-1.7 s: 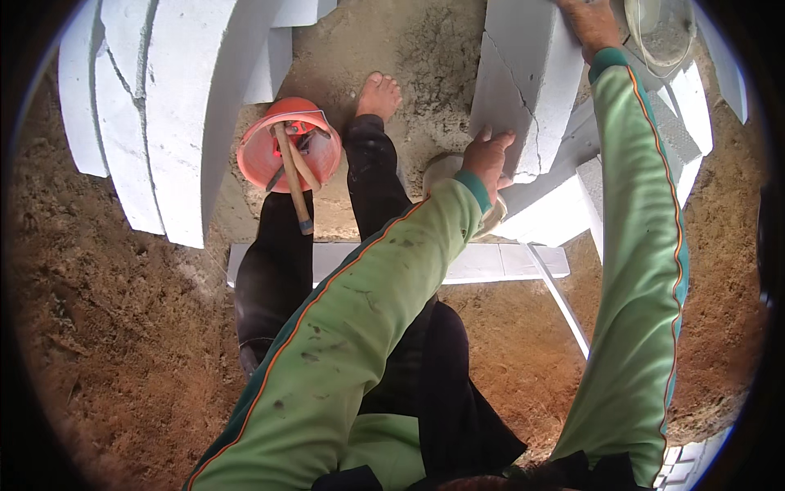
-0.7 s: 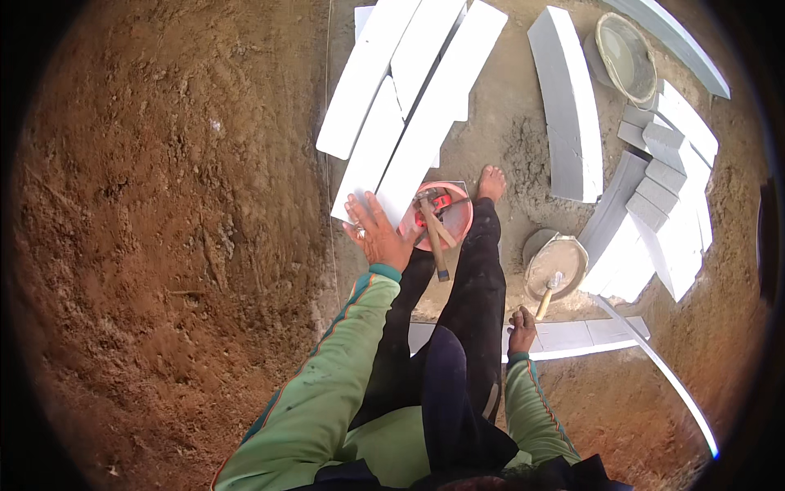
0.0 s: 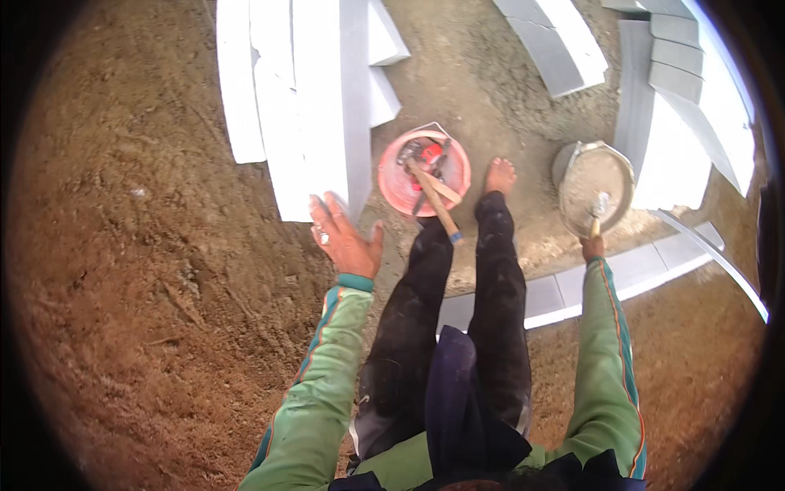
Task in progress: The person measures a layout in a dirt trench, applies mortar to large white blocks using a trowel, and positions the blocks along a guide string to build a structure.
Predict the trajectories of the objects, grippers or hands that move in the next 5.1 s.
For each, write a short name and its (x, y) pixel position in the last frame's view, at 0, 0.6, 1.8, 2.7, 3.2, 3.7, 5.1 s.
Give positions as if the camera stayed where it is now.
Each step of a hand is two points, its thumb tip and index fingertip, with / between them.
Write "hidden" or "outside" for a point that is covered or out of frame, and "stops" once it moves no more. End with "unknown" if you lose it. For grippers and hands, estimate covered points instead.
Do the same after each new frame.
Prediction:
wooden-handled trowel: (597, 215) (591, 252) (379, 68) (416, 138) (391, 3) (380, 235) (588, 222)
long white block: (334, 86) (334, 86) (331, 87) (347, 102) (345, 97) (342, 103) (339, 81)
left hand: (371, 228)/(321, 195) (365, 199)/(323, 170) (351, 230)/(308, 224) (328, 226)/(324, 213) (330, 225)/(324, 212) (306, 239)/(325, 210) (312, 233)/(321, 217)
right hand: (576, 235)/(582, 234) (579, 282)/(583, 285) (389, 138)/(401, 111) (456, 201)/(466, 174) (405, 18)/(414, 31) (408, 263)/(419, 258) (582, 253)/(587, 252)

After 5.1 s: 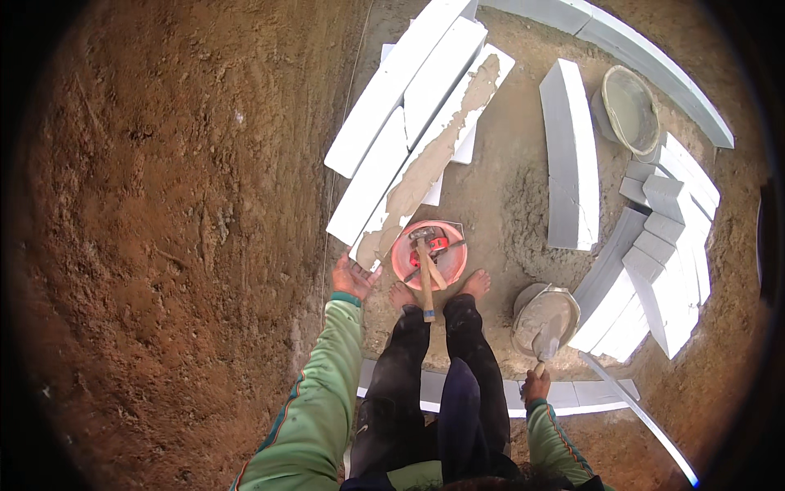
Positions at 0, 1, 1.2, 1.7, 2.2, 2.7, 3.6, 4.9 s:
wooden-handled trowel: (545, 347) (542, 364) (536, 351) (536, 344) (549, 343) (544, 328) (568, 284) (529, 77)
long white block: (432, 157) (448, 162) (441, 164) (423, 166) (449, 167) (410, 174) (427, 157) (404, 197)
left hand: (344, 253)/(355, 245) (358, 251)/(371, 250) (354, 253)/(369, 252) (353, 247)/(371, 243) (361, 246)/(377, 242) (351, 244)/(370, 244) (340, 247)/(358, 244) (302, 279)/(335, 285)
right hand: (530, 369)/(534, 370) (538, 375)/(531, 384) (529, 371)/(526, 376) (528, 362)/(524, 362) (536, 353)/(537, 361) (532, 343)/(531, 350) (539, 330)/(545, 322) (549, 144)/(551, 125)

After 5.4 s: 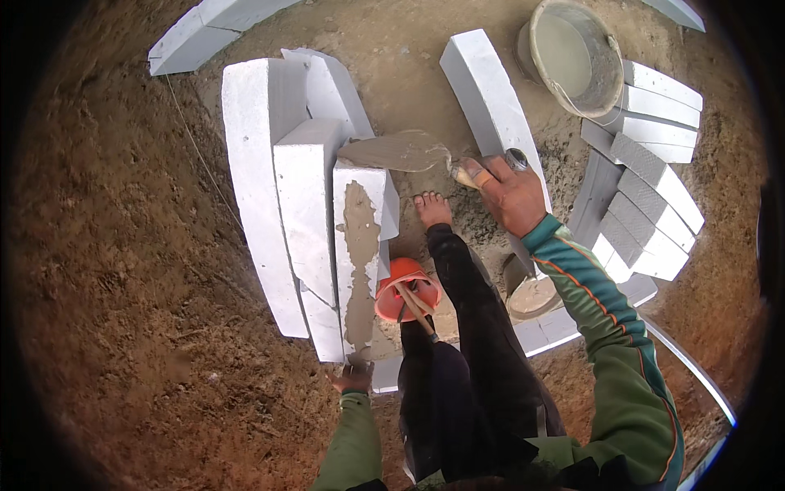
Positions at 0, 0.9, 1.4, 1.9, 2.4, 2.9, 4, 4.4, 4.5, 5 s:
wooden-handled trowel: (415, 156) (435, 185) (503, 235) (464, 159) (548, 319) (530, 294) stops
long white block: (359, 248) (363, 244) (366, 222) (371, 226) (377, 239) (395, 278) (487, 262) (477, 211) (341, 400) (98, 305)
left hand: (324, 373)/(349, 357) (327, 370)/(349, 355) (342, 347)/(353, 336) (343, 336)/(353, 326) (348, 322)/(360, 310) (371, 362)/(384, 348) (403, 259)/(425, 242) (309, 396)/(239, 242) (210, 436)/(99, 283) unknown
right hand: (487, 189)/(471, 164) (489, 249)/(482, 220) (497, 313)/(509, 293) (479, 244)/(480, 220) (532, 342)/(545, 336) (424, 309)/(409, 298) (535, 317)/(529, 312) (529, 293)/(526, 278) (538, 282)/(533, 267) (393, 347)/(387, 332)

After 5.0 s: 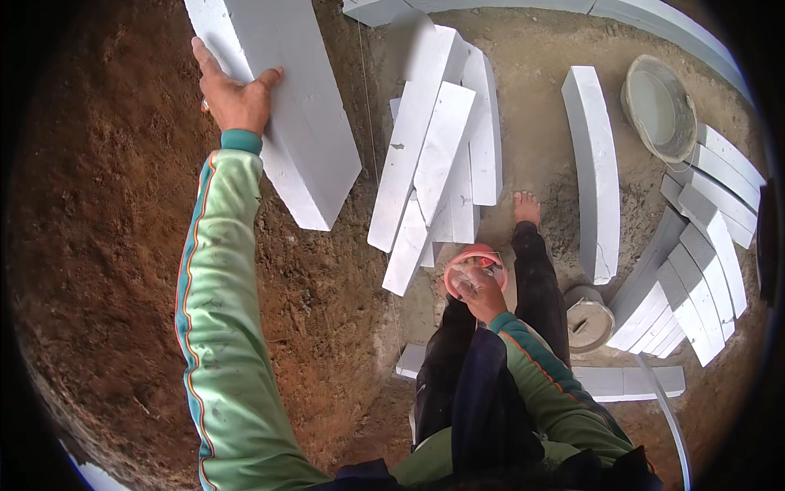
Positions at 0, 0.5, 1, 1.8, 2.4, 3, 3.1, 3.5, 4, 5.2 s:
long white block: (282, 92) (322, 112) (336, 117) (342, 157) (336, 146) (354, 116) (357, 112) (366, 99) (372, 97) (376, 95)
left hand: (275, 69)/(198, 44) (324, 86)/(272, 56) (329, 95)/(282, 67) (324, 101)/(271, 74) (329, 105)/(292, 75) (354, 95)/(329, 65) (358, 94)/(333, 64) (368, 90)/(346, 61) (377, 91)/(353, 62) (371, 88)/(353, 68)
right hand: (460, 281)/(460, 269) (457, 304)/(463, 293) (453, 306)/(460, 295) (434, 292)/(436, 285) (519, 195)/(528, 192) (521, 199)/(531, 200) (522, 199)/(531, 201) (522, 200)/(532, 201) (524, 197)/(533, 200) (517, 196)/(526, 194)

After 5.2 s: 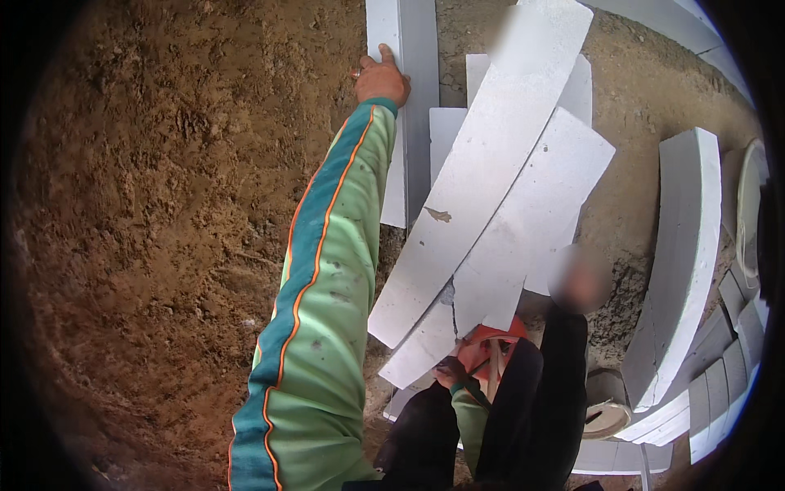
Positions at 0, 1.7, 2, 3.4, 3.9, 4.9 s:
long white block: (405, 92) (364, 222) (342, 175) (318, 247) stops
wooden-handled hammer: (493, 371) (480, 385) (482, 397) (414, 0) (423, 15) (529, 440)
left hand: (400, 80)/(375, 48) (401, 168)/(395, 133) (401, 166)/(394, 134) (401, 168)/(397, 142) (403, 171)/(400, 141) (372, 284)/(367, 254)
right hand: (565, 259)/(575, 255) (454, 408)/(453, 406) (462, 419)/(462, 414) (413, 29)/(411, 8) (416, 39)/(414, 13) (481, 489)/(525, 467)

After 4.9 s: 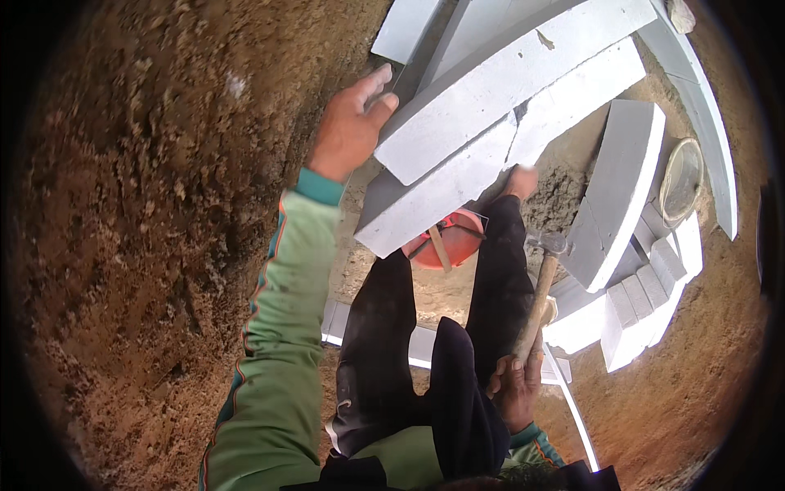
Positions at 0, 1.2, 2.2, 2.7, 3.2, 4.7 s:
wooden-handled hammer: (537, 301) (391, 85) (400, 49) (454, 40) (570, 250) (509, 236)
left hand: (389, 101)/(382, 70) (448, 318)/(422, 307) (426, 321)/(403, 308) (382, 313)/(366, 300) (373, 107)/(365, 90) (397, 85)/(384, 59)
right hand: (521, 357)/(541, 329) (447, 32)/(409, 49) (450, 22)/(421, 28) (570, 50)/(525, 22) (551, 267)/(546, 260) (504, 249)/(498, 246)

